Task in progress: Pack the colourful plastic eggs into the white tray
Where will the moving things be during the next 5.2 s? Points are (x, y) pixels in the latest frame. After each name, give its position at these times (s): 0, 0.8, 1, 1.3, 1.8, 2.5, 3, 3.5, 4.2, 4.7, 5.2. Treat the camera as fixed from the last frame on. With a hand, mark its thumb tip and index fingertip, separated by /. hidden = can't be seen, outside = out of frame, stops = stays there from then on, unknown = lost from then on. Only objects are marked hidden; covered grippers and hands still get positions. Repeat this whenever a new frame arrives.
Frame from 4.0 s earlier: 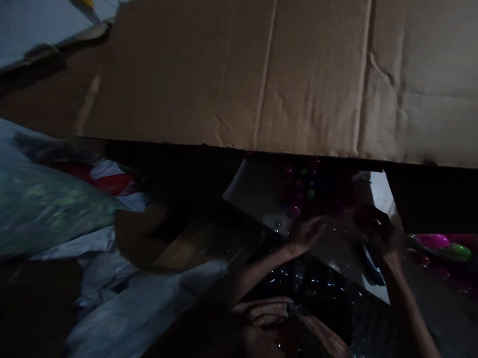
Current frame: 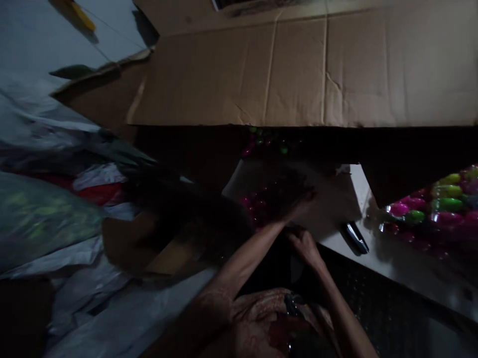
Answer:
clear pack filled with colourful eggs: (276, 202) (291, 202) (291, 202) (293, 203) (294, 203) (293, 202) (294, 203) (294, 203) (294, 205) (304, 208) (308, 215)
black stapler: (355, 239) (336, 236) (328, 237) (326, 238) (329, 242) (325, 241) (328, 239) hidden hidden hidden hidden
left hand: (311, 202)/(318, 197) (314, 226)/(327, 208) (314, 225)/(326, 208) (316, 225)/(327, 209) (317, 227)/(328, 212) (319, 224)/(330, 209) (319, 225)/(330, 209) (293, 207)/(297, 197) (278, 214)/(279, 215) (292, 229)/(293, 229) (301, 239)/(302, 244)
right hand: (295, 228)/(294, 233) (338, 236)/(326, 231) (326, 238)/(315, 233) (325, 242)/(317, 243) (325, 246)/(323, 240) (313, 231)/(319, 245) (320, 231)/(333, 246) (310, 195)/(321, 195) unknown

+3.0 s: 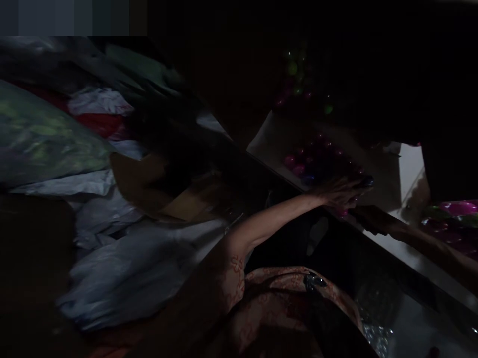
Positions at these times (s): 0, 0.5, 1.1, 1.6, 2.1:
clear pack filled with colourful eggs: (327, 173) (331, 173) (330, 175) (343, 181) (345, 189)
left hand: (354, 203)/(370, 188) (331, 178)/(337, 167) (309, 183)/(308, 184) (324, 201)/(322, 201) (333, 214)/(331, 218)
right hand: (353, 209)/(364, 226) (354, 168)/(362, 171) unknown

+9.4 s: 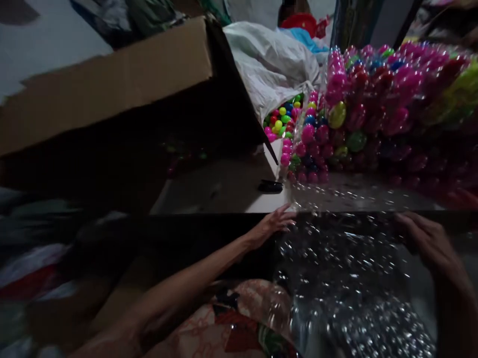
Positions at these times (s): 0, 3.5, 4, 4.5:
clear plastic egg tray: (344, 254) (208, 210) stops

